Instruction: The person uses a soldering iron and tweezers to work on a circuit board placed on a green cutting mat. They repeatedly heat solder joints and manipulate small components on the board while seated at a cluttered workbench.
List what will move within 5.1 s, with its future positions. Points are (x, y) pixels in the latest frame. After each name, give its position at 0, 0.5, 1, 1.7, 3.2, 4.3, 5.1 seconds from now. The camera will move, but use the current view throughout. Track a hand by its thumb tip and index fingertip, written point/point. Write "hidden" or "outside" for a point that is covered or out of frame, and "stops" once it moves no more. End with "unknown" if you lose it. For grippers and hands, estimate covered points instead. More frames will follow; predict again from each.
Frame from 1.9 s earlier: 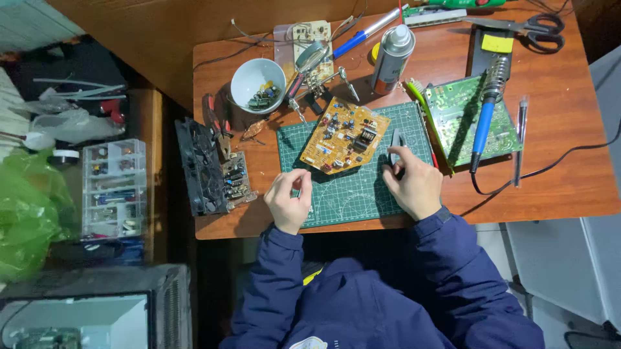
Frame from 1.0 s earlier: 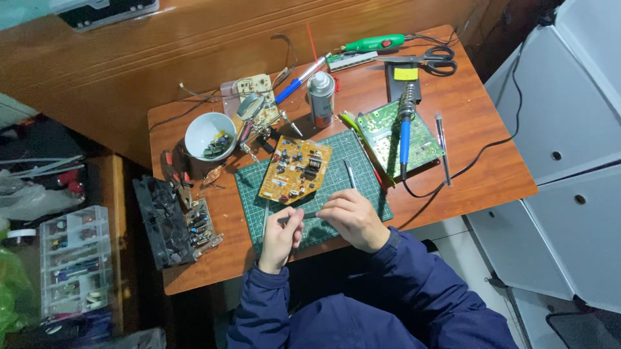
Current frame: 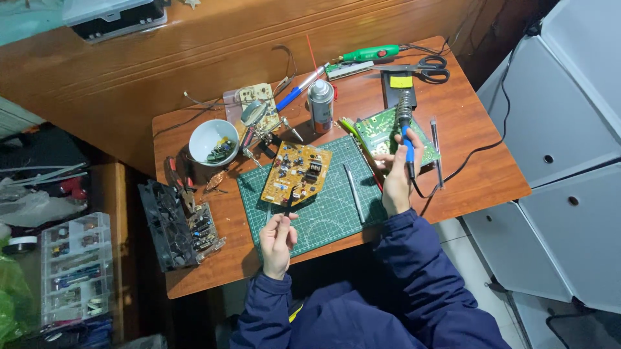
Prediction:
blue-handled soldering iron: (408, 143) (407, 180) (348, 164) (352, 168) (382, 177) (375, 190) (379, 190)
black curved tweezers: (289, 205) (286, 205) (284, 206) (270, 213) (275, 208) (280, 229) (282, 229)
left hand: (285, 217)/(297, 217) (282, 217)/(294, 217) (280, 219)/(292, 219) (277, 224)/(284, 221) (268, 218)/(272, 210) (280, 230)/(282, 224) (282, 230)/(284, 226)
right hand: (407, 145)/(410, 132) (410, 193)/(412, 191) (368, 168)/(351, 154) (352, 165)/(350, 165) (383, 170)/(365, 174) (392, 188)/(363, 184) (392, 187)/(366, 183)

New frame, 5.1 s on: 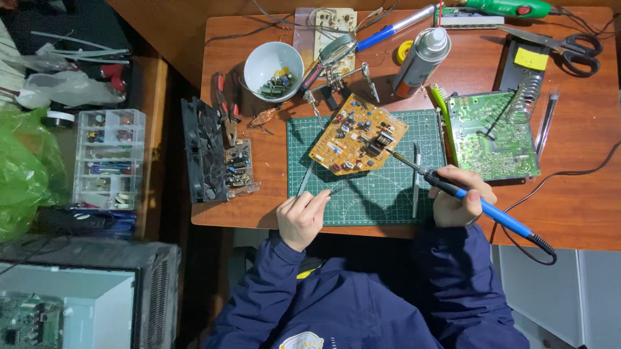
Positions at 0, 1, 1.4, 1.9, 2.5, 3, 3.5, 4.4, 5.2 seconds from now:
blue-handled soldering iron: (460, 194) (469, 196) (464, 193) (478, 183) (464, 198) (457, 196) (458, 199) (451, 198) (448, 198)
black curved tweezers: (327, 195) (344, 176) (351, 166) (352, 160) (357, 160) stops
left hand: (328, 197)/(330, 193) (341, 182)/(348, 177) (346, 167)/(353, 164) (349, 161)/(356, 159) (353, 163)/(360, 159) stops
right hand: (475, 194)/(440, 176) (460, 182)/(448, 173) (485, 194)/(429, 169) (477, 170)/(446, 162) (452, 184)/(440, 178) (446, 179)/(441, 182) (443, 178)/(439, 184) (436, 176)/(431, 184) (433, 176)/(429, 183)

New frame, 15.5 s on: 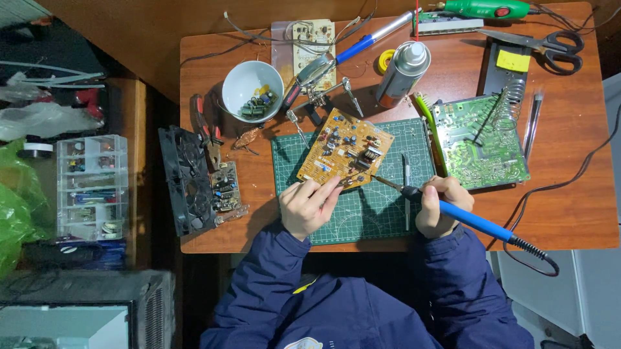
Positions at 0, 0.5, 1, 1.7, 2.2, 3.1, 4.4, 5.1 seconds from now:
blue-handled soldering iron: (444, 207) (447, 210) (461, 213) (455, 214) (454, 213) (457, 212) (464, 208) (460, 206)
black curved tweezers: (341, 181) (340, 181) (336, 198) (322, 202) (322, 207) (322, 207) (328, 204) (342, 185)
left hand: (338, 188)/(340, 179) (339, 187)/(341, 178) (331, 204)/(340, 197) (319, 207)/(324, 198) (320, 206)/(322, 205) (318, 204)/(323, 204) (326, 205)/(333, 202) (332, 186)/(341, 182)
right hand: (427, 187)/(423, 195) (432, 189)/(427, 194) (457, 199)/(445, 201) (446, 199)/(435, 202) (443, 198)/(433, 200) (447, 196)/(437, 198) (460, 192)/(447, 195) (452, 188)/(443, 192)

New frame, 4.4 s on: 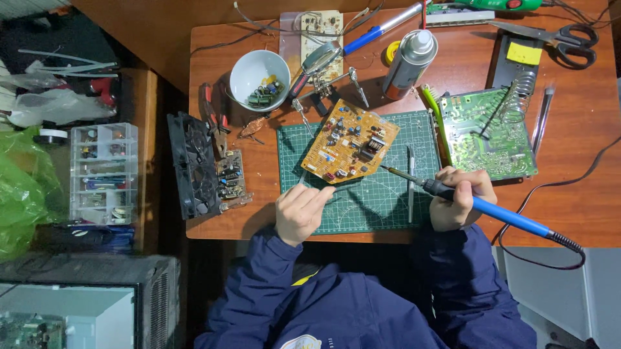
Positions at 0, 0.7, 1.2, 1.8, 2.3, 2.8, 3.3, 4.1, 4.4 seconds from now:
blue-handled soldering iron: (468, 201) (464, 199) (461, 198) (444, 202) (442, 203) stops
black curved tweezers: (331, 193) (345, 174) stops
left hand: (328, 193)/(336, 191) (335, 175)/(345, 171) (336, 179)/(347, 171) (337, 178)/(348, 172) (341, 178)/(347, 174) stops
right hand: (465, 184)/(451, 187) (457, 180)/(448, 185) (451, 180)/(443, 187) (430, 182)/(425, 188) (427, 183)/(421, 188) stops

